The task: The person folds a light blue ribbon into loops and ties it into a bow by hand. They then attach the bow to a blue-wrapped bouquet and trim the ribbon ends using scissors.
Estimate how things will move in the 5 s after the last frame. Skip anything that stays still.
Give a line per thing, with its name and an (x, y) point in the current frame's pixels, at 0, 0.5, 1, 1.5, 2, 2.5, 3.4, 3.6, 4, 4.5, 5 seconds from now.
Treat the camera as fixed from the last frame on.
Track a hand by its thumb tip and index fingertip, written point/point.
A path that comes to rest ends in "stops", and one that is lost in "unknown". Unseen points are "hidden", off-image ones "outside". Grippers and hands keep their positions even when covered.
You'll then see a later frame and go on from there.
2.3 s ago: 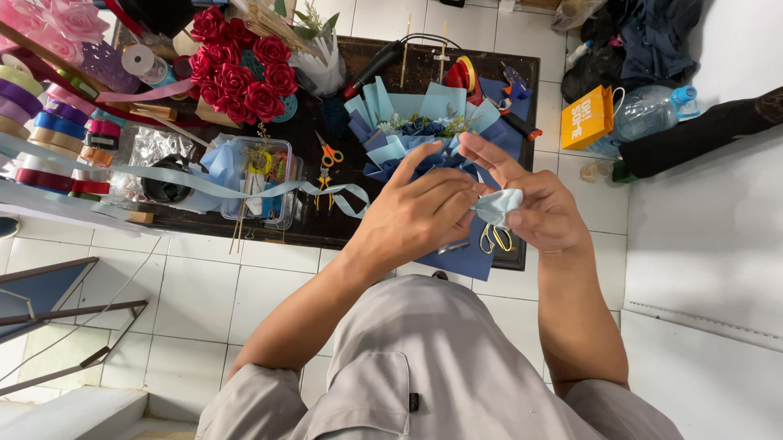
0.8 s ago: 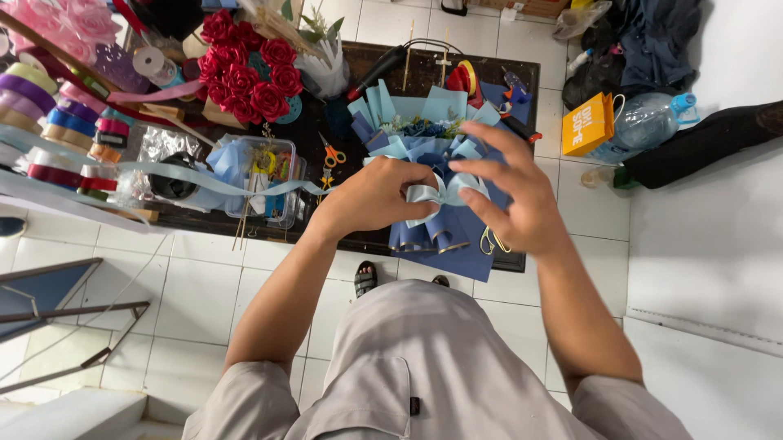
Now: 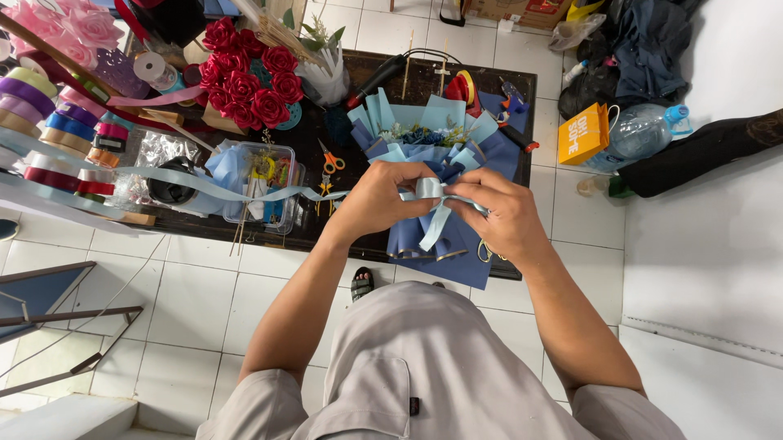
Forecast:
light blue ribbon bow: (433, 196) (435, 198) (438, 193) (448, 181) (452, 184) (441, 164) (454, 169) (451, 165) (455, 169) (441, 227) (429, 204)
left hand: (434, 205)/(436, 192) (437, 201)/(416, 197) (438, 189)/(422, 162) (444, 188)/(445, 167) (445, 194)/(450, 170) (436, 173)/(434, 155) (456, 167)/(448, 162) (453, 160)/(446, 153) (455, 175)/(451, 153) (434, 234)/(450, 202) (433, 191)/(429, 181)
right hand: (448, 197)/(447, 193) (450, 190)/(451, 185) (450, 193)/(451, 188) (458, 186)/(464, 153) (458, 199)/(453, 188) (462, 197)/(469, 189) (464, 180)/(458, 178) (446, 193)/(440, 194) (455, 185)/(458, 183) (450, 238)/(458, 201) (436, 209)/(444, 202)

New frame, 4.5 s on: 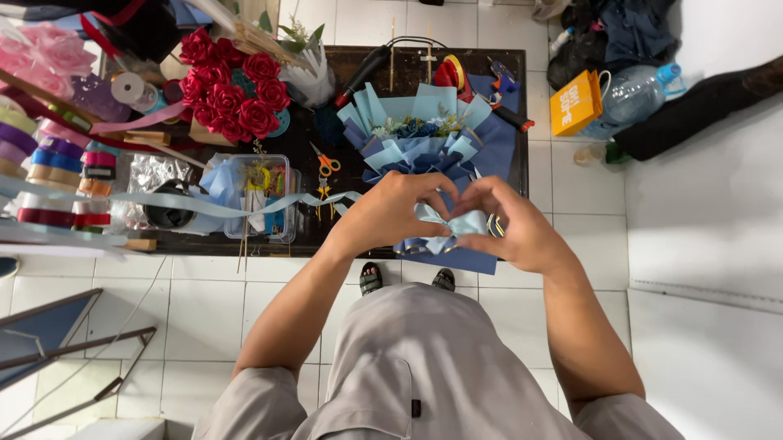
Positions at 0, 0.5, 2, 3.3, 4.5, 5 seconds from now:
light blue ribbon bow: (450, 225) (432, 198) (370, 60) (371, 60) (452, 222) (444, 226)
blue hot glue gun: (503, 78) (503, 78) (429, 33) (428, 49) (501, 80) (501, 80)
left hand: (444, 234)/(458, 199) (435, 185)/(429, 175) (368, 73)/(377, 80) (364, 69)/(377, 77) (451, 235)/(441, 225) (443, 225)/(434, 221)
right hand: (460, 234)/(464, 195) (440, 202)/(447, 194) (419, 63)/(422, 62) (426, 72)/(430, 67) (478, 164)/(472, 169) (458, 225)/(468, 220)

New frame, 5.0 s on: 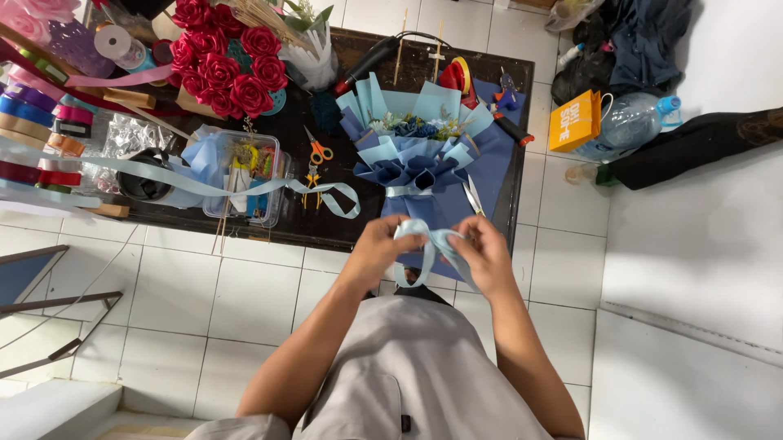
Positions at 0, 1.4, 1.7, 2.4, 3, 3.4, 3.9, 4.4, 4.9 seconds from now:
light blue ribbon bow: (431, 240) (407, 201) (407, 201) (416, 200) stops
left hand: (430, 239)/(422, 233) (403, 194)/(394, 198) (401, 193)/(393, 198) (394, 190)/(387, 193) (410, 200)/(410, 196) (411, 200)/(408, 202) (412, 199)/(408, 202) (411, 200)/(410, 201) (406, 203)/(407, 200)
right hand: (446, 241)/(456, 236) (413, 196)/(425, 200) (412, 192)/(423, 198) (444, 195)/(456, 196) (429, 198)/(432, 193) (426, 198)/(432, 200) (426, 204)/(436, 196) (425, 201)/(436, 189) (427, 197)/(436, 193)

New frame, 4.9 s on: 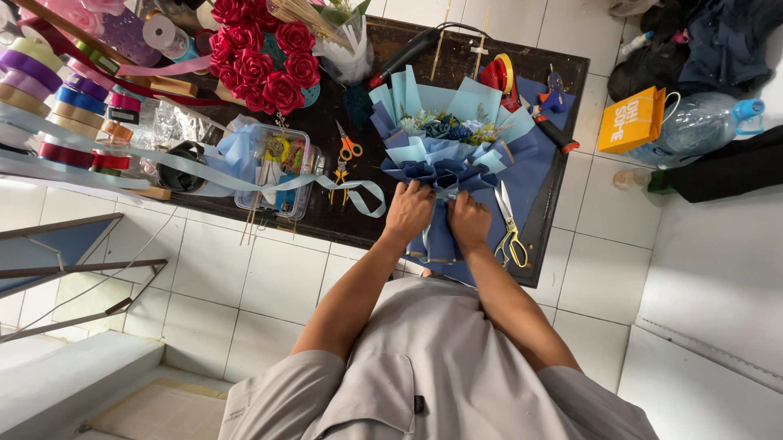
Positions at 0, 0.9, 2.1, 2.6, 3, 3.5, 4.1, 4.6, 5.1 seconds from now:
light blue ribbon bow: (444, 196) (447, 200) (427, 196) (432, 198) (437, 198) (438, 198) (436, 198) (444, 200) (451, 194)
large gold-handled scissors: (510, 227) (510, 227) (510, 227) (510, 227) (510, 227) (510, 227) (510, 226) (532, 232) (496, 132)
left hand: (431, 201)/(433, 197) (436, 198)/(436, 193) (432, 220)/(431, 220) (427, 228)/(445, 232) (456, 253)/(474, 278) (428, 242)/(417, 246) (420, 236)/(410, 219) (430, 194)/(422, 175) (456, 175)/(449, 156)
right hand: (453, 195)/(463, 192) (461, 214)/(462, 220) (451, 208)/(439, 194) (453, 201)/(443, 196) (473, 227)/(466, 224) (463, 233)/(463, 227) (501, 251)/(514, 248) (508, 252)/(510, 253) (457, 175)/(464, 166)

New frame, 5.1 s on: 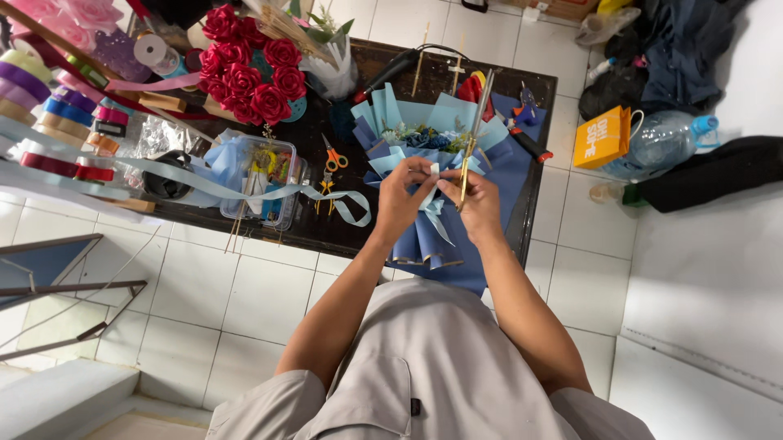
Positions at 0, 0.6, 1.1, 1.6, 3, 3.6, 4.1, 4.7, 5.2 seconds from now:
large gold-handled scissors: (471, 141) (455, 139) (434, 138) (442, 151) (452, 243) (458, 248) (449, 242) (440, 234) (438, 231)
left hand: (436, 181)/(429, 163) (429, 187)/(410, 157) (423, 191)/(418, 188) (413, 190)/(415, 180) (426, 219)/(411, 203) (425, 225)/(423, 210) (422, 226)/(424, 209) (421, 224)/(422, 202) (420, 224)/(422, 199)
right hand: (437, 182)/(443, 174) (433, 179)/(436, 177) (421, 181)/(423, 176) (436, 182)/(441, 199) (462, 269)/(484, 283) (473, 277)/(497, 286) (460, 271)/(481, 282) (447, 261)/(465, 276) (446, 259)/(469, 278)

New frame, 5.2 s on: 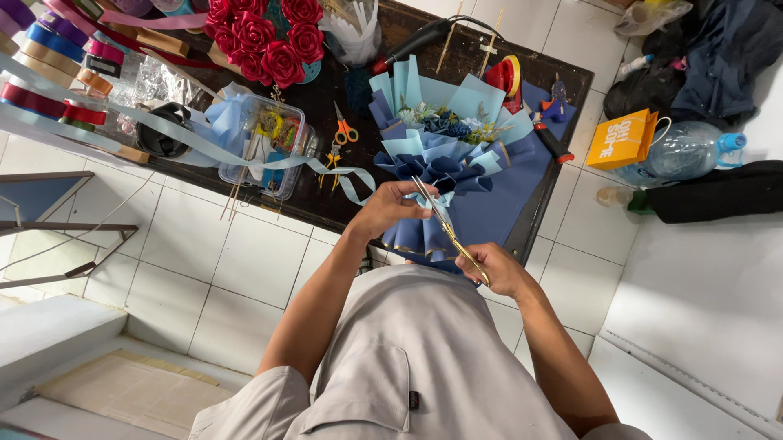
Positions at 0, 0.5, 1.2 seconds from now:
large gold-handled scissors: (449, 230) (449, 230) (520, 204)
left hand: (430, 217)/(434, 190) (432, 218)/(438, 191) (411, 178)/(410, 164)
right hand: (452, 258)/(473, 279) (451, 257)/(469, 277) (506, 227)/(497, 252)

